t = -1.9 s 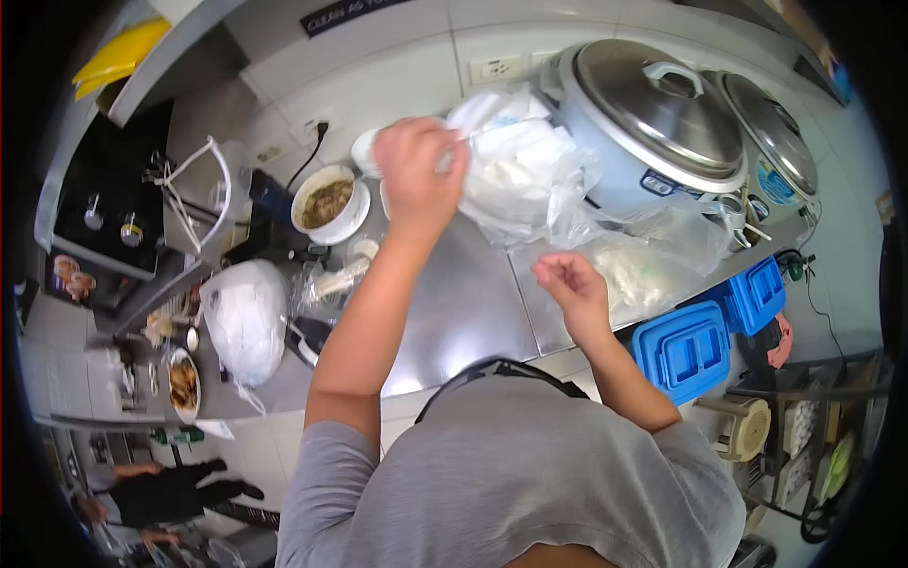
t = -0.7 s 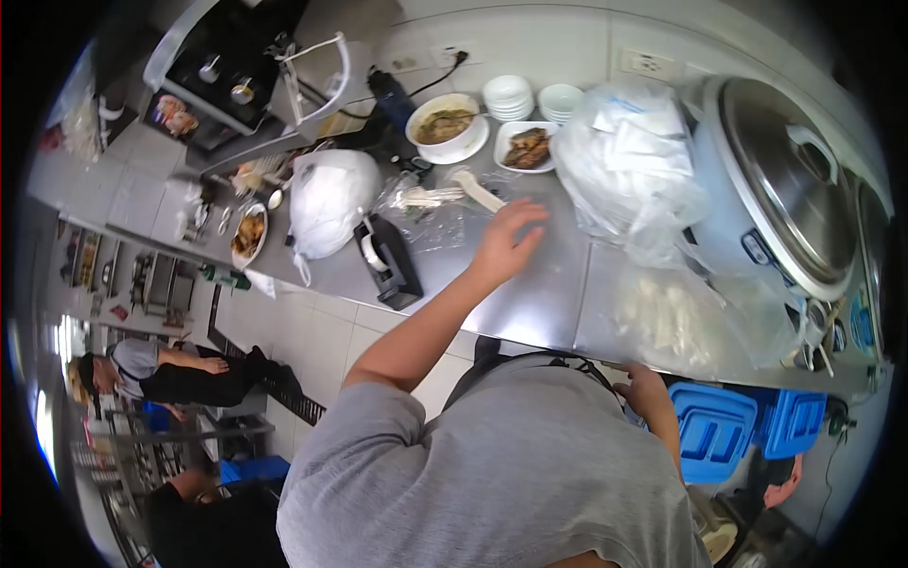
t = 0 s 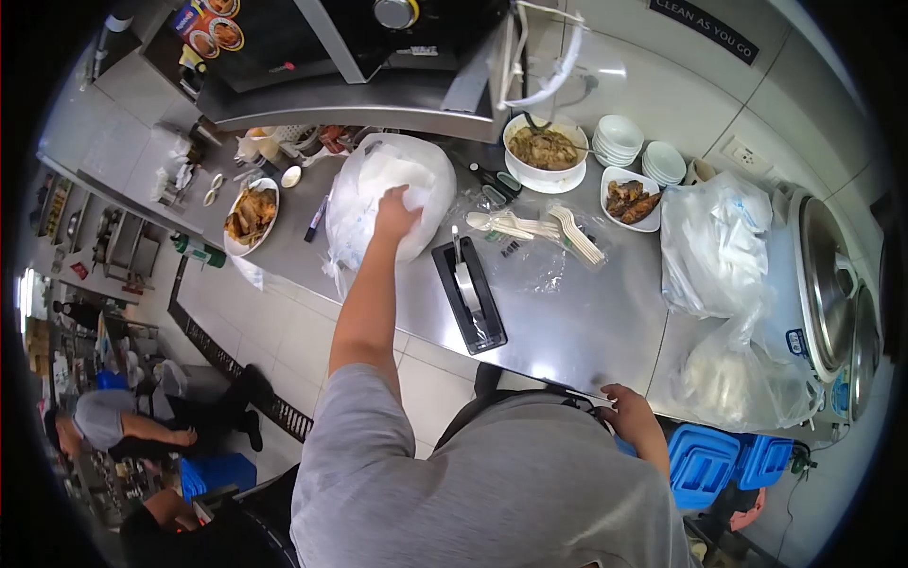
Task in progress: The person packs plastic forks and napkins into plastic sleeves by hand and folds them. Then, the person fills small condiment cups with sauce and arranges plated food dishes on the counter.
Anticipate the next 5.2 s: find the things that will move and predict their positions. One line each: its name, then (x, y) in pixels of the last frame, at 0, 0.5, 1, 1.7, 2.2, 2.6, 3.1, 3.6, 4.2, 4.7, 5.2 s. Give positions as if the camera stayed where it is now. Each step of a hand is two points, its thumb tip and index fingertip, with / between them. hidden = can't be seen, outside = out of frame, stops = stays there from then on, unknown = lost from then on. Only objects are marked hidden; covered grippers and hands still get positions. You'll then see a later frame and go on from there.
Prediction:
clear plastic sleeve with white napkin: (393, 185) (402, 194) (601, 318) (613, 344) (603, 337) (609, 344) (605, 333) stops
white plastic spoon: hidden hidden hidden hidden hidden hidden (529, 224) (544, 167) (642, 327) (678, 377) (651, 398)
white plastic fork: hidden hidden hidden hidden hidden hidden (582, 237) (634, 220) (637, 331) (678, 380) (650, 400)
left hand: (415, 201)/(407, 191) (370, 209)/(385, 201) (555, 318)/(558, 313) (612, 372)/(611, 358) (632, 349)/(628, 344) (615, 331)/(609, 310) (519, 226)/(520, 218) (546, 181)/(535, 183) (668, 326)/(667, 338) (683, 387)/(685, 394) (673, 406)/(669, 408)
right hand: (599, 412)/(606, 390) (549, 370)/(559, 335) (654, 287)/(650, 277) (652, 349)/(653, 329) (640, 339)/(650, 322) (652, 334)/(663, 312) (594, 244)/(592, 240) (638, 216)/(638, 216) (671, 310)/(670, 296) (698, 374)/(701, 364) (682, 390)/(684, 384)

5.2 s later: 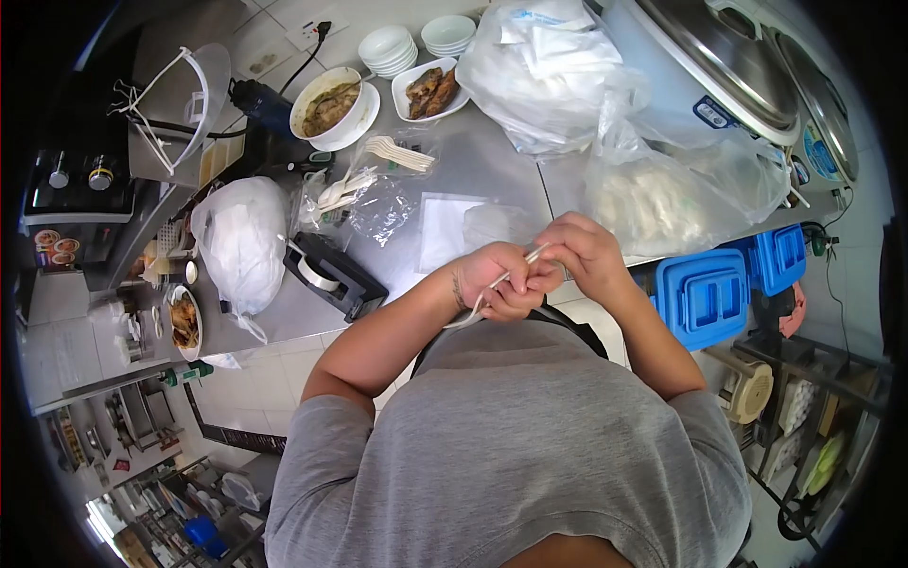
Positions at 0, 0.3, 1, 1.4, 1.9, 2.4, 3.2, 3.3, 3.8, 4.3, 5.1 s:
clear plastic sleeve with white napkin: (465, 231) (465, 231) (477, 238) (482, 248) (474, 239) stops
white plastic spoon: (497, 283) (551, 226) (475, 238) (479, 265) (474, 255) (477, 257) (475, 253) (476, 254) (480, 256) (479, 249) (476, 238)
white plastic fork: (497, 285) (554, 227) (478, 240) (481, 266) (475, 257) (478, 258) (476, 255) (477, 255) (482, 258) (480, 251) (477, 239)
left hand: (526, 280)/(526, 284) (480, 195)/(472, 197) (517, 261)/(535, 224) (486, 282)/(465, 230) (470, 278)/(457, 220) (466, 282)/(470, 221) (465, 282)/(472, 217) unknown
right hand: (546, 250)/(545, 242) (601, 227)/(604, 226) (525, 237)/(530, 239) (508, 259)/(510, 249) (514, 266)/(518, 255) (528, 223)/(530, 207) (562, 258)/(561, 248) (577, 244)/(576, 234) (508, 228)/(530, 188) (484, 261)/(470, 243) (504, 233)/(523, 191)

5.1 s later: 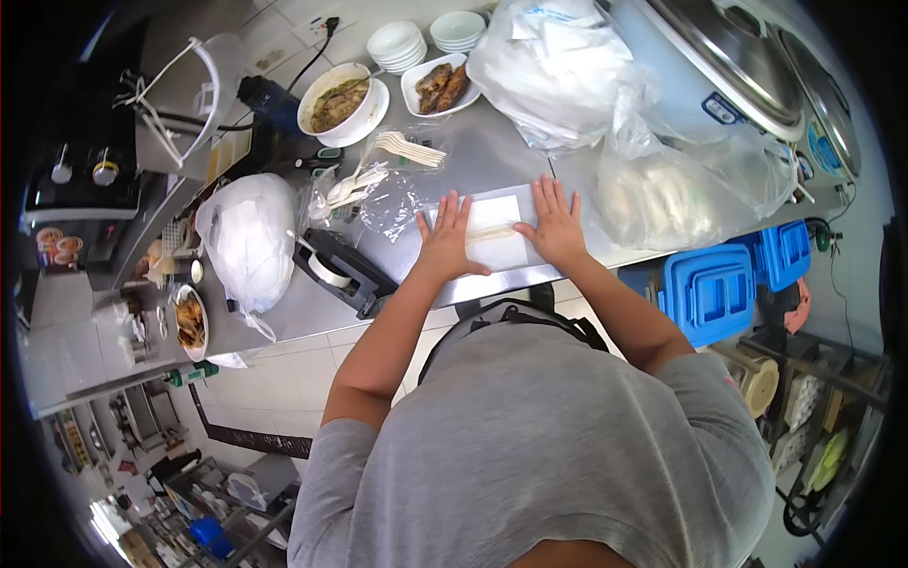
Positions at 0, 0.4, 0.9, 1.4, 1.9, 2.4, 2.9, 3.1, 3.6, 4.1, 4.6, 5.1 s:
clear plastic sleeve with white napkin: (492, 231) (483, 232) (483, 215) (485, 214) (487, 214) (485, 217) (487, 216) (491, 218) (493, 219) (486, 218) (476, 220) (487, 215)
strip of clear tape: hidden hidden hidden hidden hidden hidden hidden hidden hidden hidden (372, 311) (407, 260)
left hand: (484, 270)/(467, 201) (444, 282)/(445, 272) (430, 226)/(432, 225) (434, 214)/(434, 218) (437, 214)/(435, 217) (440, 214)/(436, 216) (506, 238)/(500, 210) (479, 227)/(481, 211) (477, 233)/(472, 211) (468, 235)/(458, 215) (462, 236)/(452, 219) (459, 234)/(445, 213)
right hand: (518, 228)/(536, 186) (541, 267)/(527, 246) (542, 210)/(543, 215) (541, 200)/(547, 204) (550, 201)/(557, 201) (475, 246)/(497, 198) (502, 246)/(522, 196) (499, 247)/(512, 203) (506, 247)/(523, 201) (379, 274)/(399, 253) (382, 329)/(392, 332) (414, 245)/(414, 247)

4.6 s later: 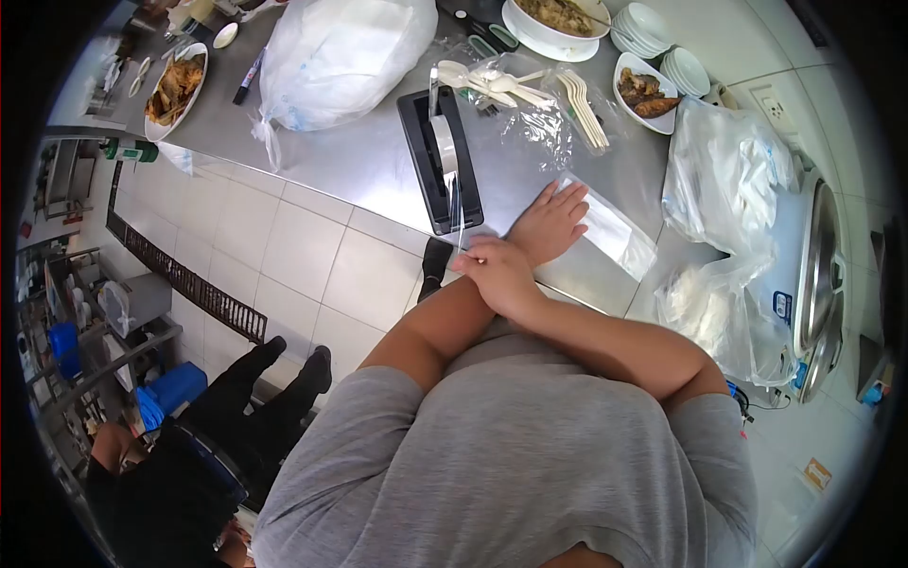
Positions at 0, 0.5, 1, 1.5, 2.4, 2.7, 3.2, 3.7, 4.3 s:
clear plastic sleeve with white napkin: (607, 227) (619, 232) (606, 222) (593, 214) (604, 226) (616, 223) (686, 262) (690, 288) (672, 266)
strip of clear tape: (460, 230) (531, 208) (589, 193) (579, 187) (607, 212) hidden hidden hidden hidden
left hand: (584, 228)/(584, 205) (581, 222)/(584, 195) (587, 208)/(585, 166) (568, 193)/(563, 161) (583, 192)/(568, 168) (600, 302)/(620, 254) (688, 244)/(689, 233) (702, 266)/(671, 238) (653, 311)/(654, 279)
right hand: (462, 259)/(464, 266) (564, 208)/(556, 207) (604, 196)/(598, 209) (593, 199)/(593, 205) (626, 235)/(633, 247) (648, 242)/(647, 251) (699, 280)/(692, 284) (734, 287)/(727, 273) (670, 306)/(663, 297)

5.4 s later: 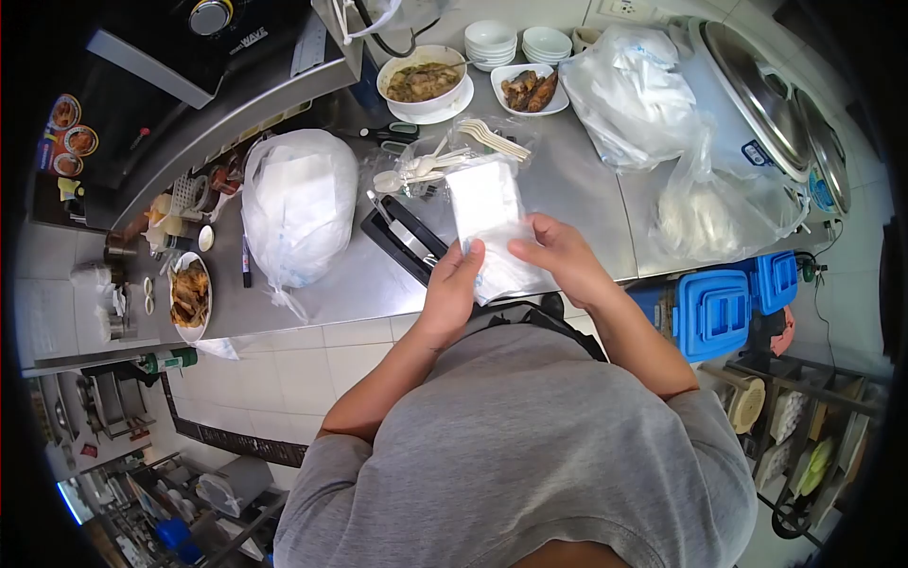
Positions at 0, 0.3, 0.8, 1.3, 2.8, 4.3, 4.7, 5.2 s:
clear plastic sleeve with white napkin: (491, 227) (491, 206) (477, 208) (416, 235) (428, 254) (643, 193) (645, 179) (646, 176)
left hand: (477, 243)/(488, 233) (480, 285)/(454, 251) (459, 279)/(448, 278) (406, 244)/(410, 241) (416, 265)/(420, 250) (629, 193)/(623, 194) (628, 185)/(620, 187) (632, 186)/(622, 182)
right hand: (511, 244)/(511, 246) (510, 211)/(507, 214) (497, 212)/(493, 215) (458, 230)/(458, 231) (475, 260)/(470, 255) (659, 230)/(668, 206) (648, 203)/(657, 194) (655, 202)/(671, 185)

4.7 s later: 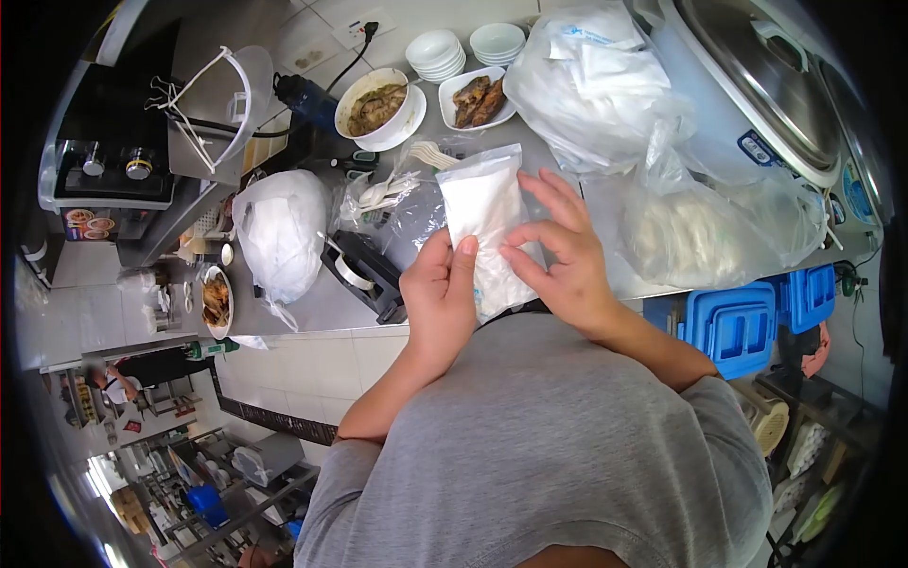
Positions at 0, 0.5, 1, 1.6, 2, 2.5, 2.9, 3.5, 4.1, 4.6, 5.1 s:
clear plastic sleeve with white napkin: (488, 230) (482, 228) (484, 245) (471, 263) (479, 257) (462, 246) (461, 234) (599, 39) (589, 31) stops
clear plastic sleeve with white napkin: hidden hidden hidden hidden hidden hidden hidden (248, 235) (272, 236) (255, 289) (382, 247)
left hand: (468, 239)/(475, 236) (462, 244)/(467, 234) (461, 271)/(463, 254) (445, 272)/(456, 261) (453, 267)/(466, 259) (436, 250)/(456, 236) (442, 246)/(454, 227) (432, 244)/(433, 216) (301, 235)/(296, 233) (277, 267)/(288, 259) (396, 242)/(416, 232)
right hand: (509, 253)/(519, 242) (503, 256)/(517, 236) (499, 267)/(507, 254) (493, 279)/(493, 267) (480, 261)/(493, 202) (491, 234)/(496, 174) (486, 229)/(485, 198) (626, 87)/(622, 88) (493, 245)/(491, 222) (422, 270)/(417, 201) (425, 291)/(426, 268)

